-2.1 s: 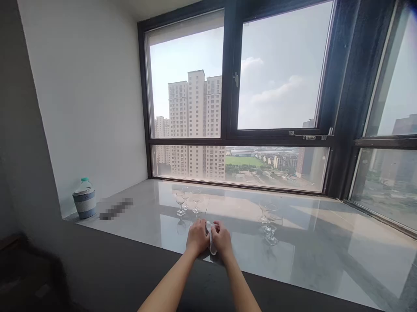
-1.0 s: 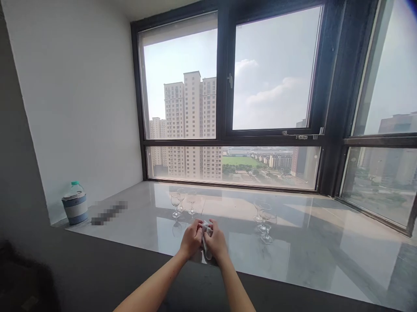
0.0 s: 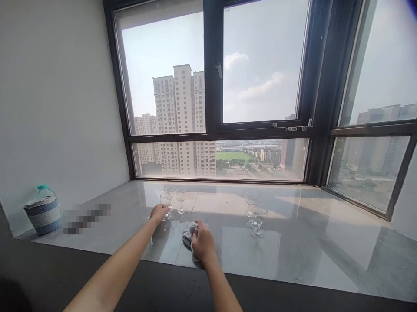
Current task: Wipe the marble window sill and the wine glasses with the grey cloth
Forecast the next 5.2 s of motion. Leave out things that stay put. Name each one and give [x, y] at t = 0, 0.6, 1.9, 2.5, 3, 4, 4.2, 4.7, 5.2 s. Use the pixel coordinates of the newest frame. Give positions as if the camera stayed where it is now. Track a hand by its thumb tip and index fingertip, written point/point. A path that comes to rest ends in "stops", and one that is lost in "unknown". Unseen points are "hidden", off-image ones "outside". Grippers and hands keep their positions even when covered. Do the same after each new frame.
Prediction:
grey cloth: [191, 238] [192, 237] [189, 231] [196, 228] [196, 228] [193, 231] stops
clear wine glass: [166, 204] [169, 223] stops
left hand: [169, 209]/[167, 211] [171, 234]/[170, 236] [171, 235]/[172, 236] [172, 235]/[172, 236] [171, 236]/[172, 234] [172, 235]/[172, 234] [172, 235]/[172, 235] [172, 235]/[172, 238] [172, 235]/[172, 234]
right hand: [197, 234]/[195, 223] [190, 234]/[194, 223] [189, 237]/[196, 223] [197, 233]/[206, 221] [200, 235]/[205, 221] [197, 236]/[201, 222] stops

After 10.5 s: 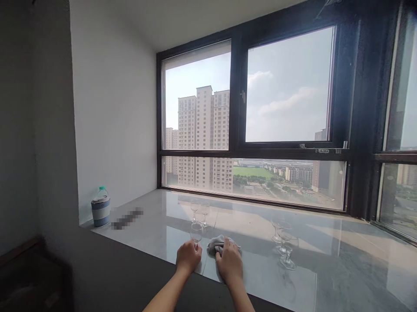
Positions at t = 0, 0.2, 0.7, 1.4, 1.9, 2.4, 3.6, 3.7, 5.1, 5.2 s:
grey cloth: [217, 245] [217, 245] [217, 245] [217, 245] [217, 245] [217, 244] [200, 222] [200, 222] [191, 227] [191, 227]
right hand: [221, 252]/[224, 238] [221, 252]/[224, 238] [221, 252]/[224, 238] [221, 251]/[225, 237] [221, 252]/[225, 238] [226, 251]/[224, 234] [204, 225]/[204, 207] [203, 226]/[203, 208] [188, 226]/[193, 209] [188, 225]/[194, 209]

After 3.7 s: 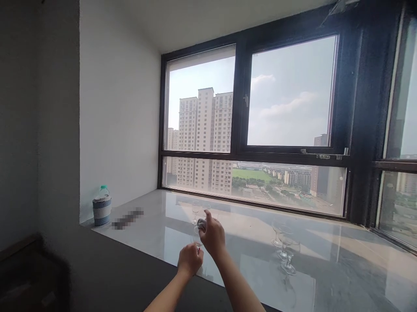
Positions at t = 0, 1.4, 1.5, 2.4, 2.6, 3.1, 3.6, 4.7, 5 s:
grey cloth: [202, 224] [194, 229] [194, 229] hidden hidden hidden hidden hidden hidden
right hand: [206, 229]/[206, 211] [190, 228]/[196, 211] [191, 227]/[196, 211] [187, 228]/[194, 214] [186, 225]/[193, 220] [185, 226]/[193, 222] [186, 224]/[193, 229] stops

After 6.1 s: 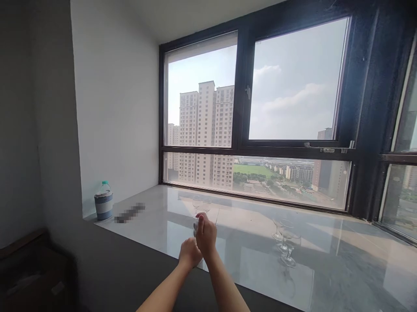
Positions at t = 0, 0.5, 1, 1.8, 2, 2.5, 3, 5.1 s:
grey cloth: [197, 228] [216, 241] [205, 246] [293, 289] [302, 292] [302, 291] [303, 287] [303, 293]
right hand: [204, 217]/[198, 219] [228, 229]/[222, 228] [214, 229]/[208, 230] [283, 268]/[282, 262] [297, 264]/[296, 263] [300, 265]/[298, 265] [297, 266]/[298, 267] [301, 266]/[306, 256]

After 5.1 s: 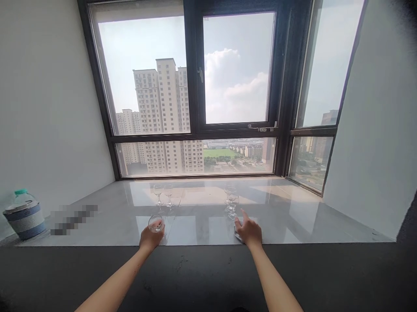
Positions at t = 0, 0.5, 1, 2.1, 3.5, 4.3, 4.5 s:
clear wine glass: [156, 224] [161, 225] [161, 214] [189, 202] [217, 190] stops
left hand: [162, 229]/[163, 230] [161, 224]/[163, 226] [163, 227]/[167, 219] [195, 212]/[193, 204] [222, 197]/[209, 194] [195, 203]/[188, 203] [179, 206]/[175, 207]

